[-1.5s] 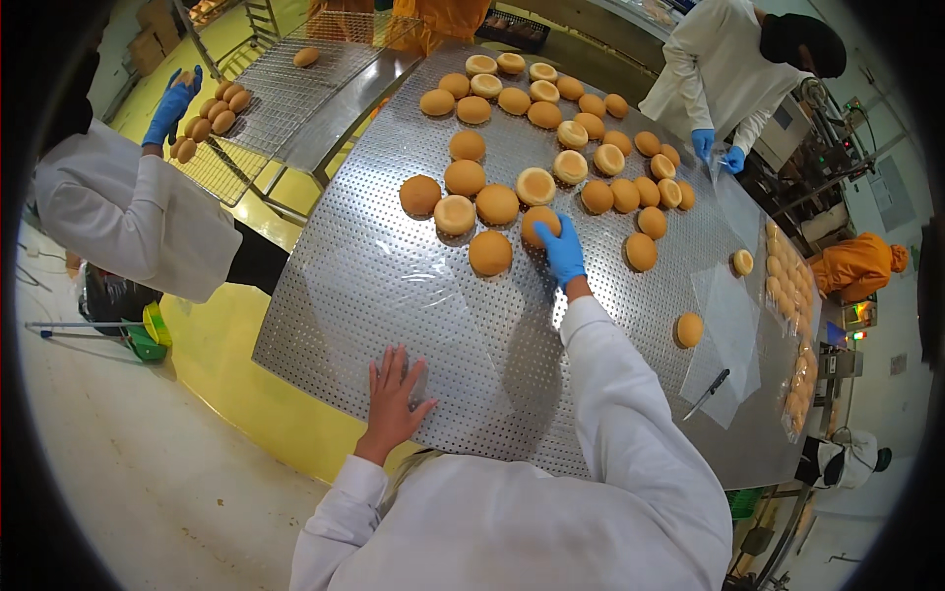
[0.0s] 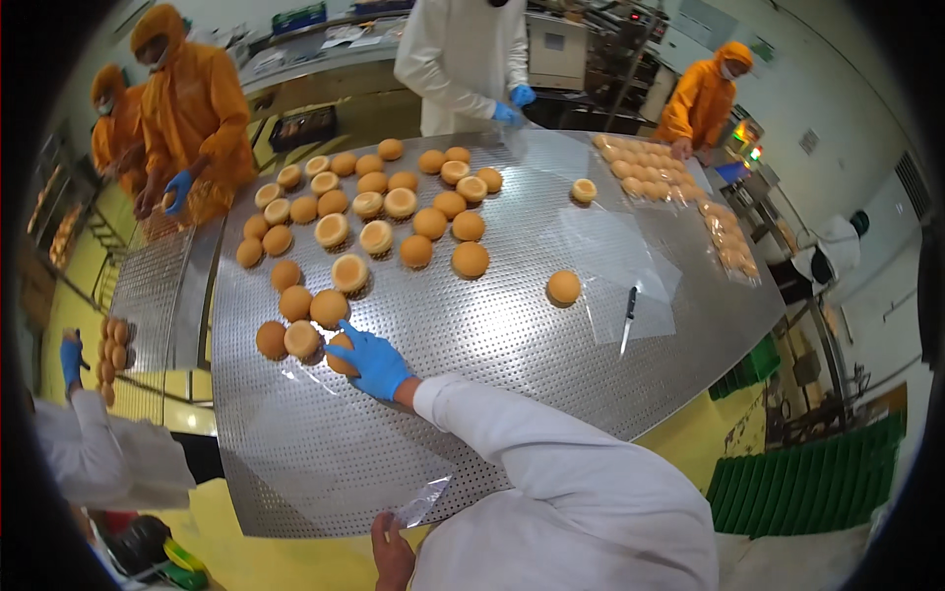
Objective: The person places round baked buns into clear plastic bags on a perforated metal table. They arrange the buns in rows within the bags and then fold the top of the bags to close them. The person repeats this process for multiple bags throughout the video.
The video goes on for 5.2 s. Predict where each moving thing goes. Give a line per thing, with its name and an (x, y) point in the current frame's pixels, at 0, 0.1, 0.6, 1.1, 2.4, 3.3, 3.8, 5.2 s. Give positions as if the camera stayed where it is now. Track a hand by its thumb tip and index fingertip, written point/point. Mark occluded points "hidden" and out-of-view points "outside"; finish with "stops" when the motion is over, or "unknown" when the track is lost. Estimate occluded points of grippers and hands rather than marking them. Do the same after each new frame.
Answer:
clear plastic bag: (347, 451) (345, 453) (364, 439) (376, 432) (445, 408) (436, 408) (436, 418) (429, 432)
round golden bun: (341, 353) (367, 355) (470, 450) (436, 449) (417, 347) (418, 357) stops
round golden bun: hidden hidden (485, 483) (457, 472) (392, 385) (384, 383) stops
round golden bun: (470, 260) (470, 260) (470, 260) (470, 260) (470, 260) (466, 212) (494, 260) (442, 420)
round golden bun: (468, 226) (468, 226) (468, 226) (468, 226) (468, 226) (455, 229) (491, 282) (390, 428)
left hand: (401, 532)/(398, 517) (393, 533)/(389, 521) (438, 482)/(430, 479) (435, 470)/(437, 449) (499, 486)/(504, 461) (495, 487)/(479, 461) (473, 506)/(475, 500) (495, 517)/(502, 480)
right hand: (354, 373)/(332, 346) (378, 376)/(357, 347) (502, 479)/(458, 425) (451, 460)/(427, 436) (401, 419)/(398, 373) (456, 226)/(473, 200) (484, 284)/(493, 251) (388, 437)/(385, 400)

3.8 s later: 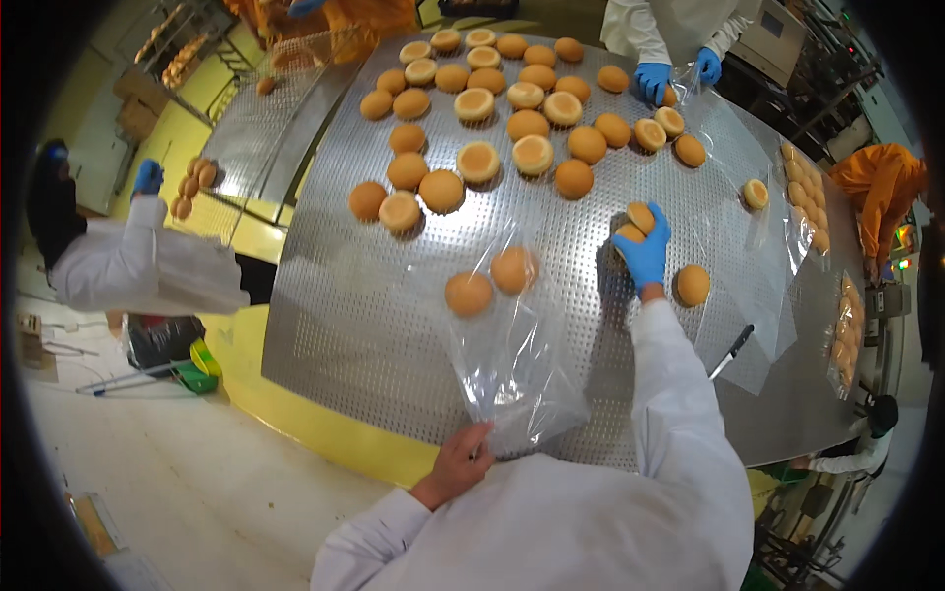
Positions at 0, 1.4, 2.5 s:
clear plastic bag: (502, 352) (483, 369) (490, 365)
round golden bun: (642, 217) (504, 360) (510, 358)
round golden bun: (628, 238) (450, 339) (431, 302)
left hand: (484, 452)/(489, 449) (496, 481)/(524, 457) (506, 470)/(543, 449)
right hand: (620, 236)/(645, 207) (445, 345)/(461, 308) (505, 363)/(528, 321)

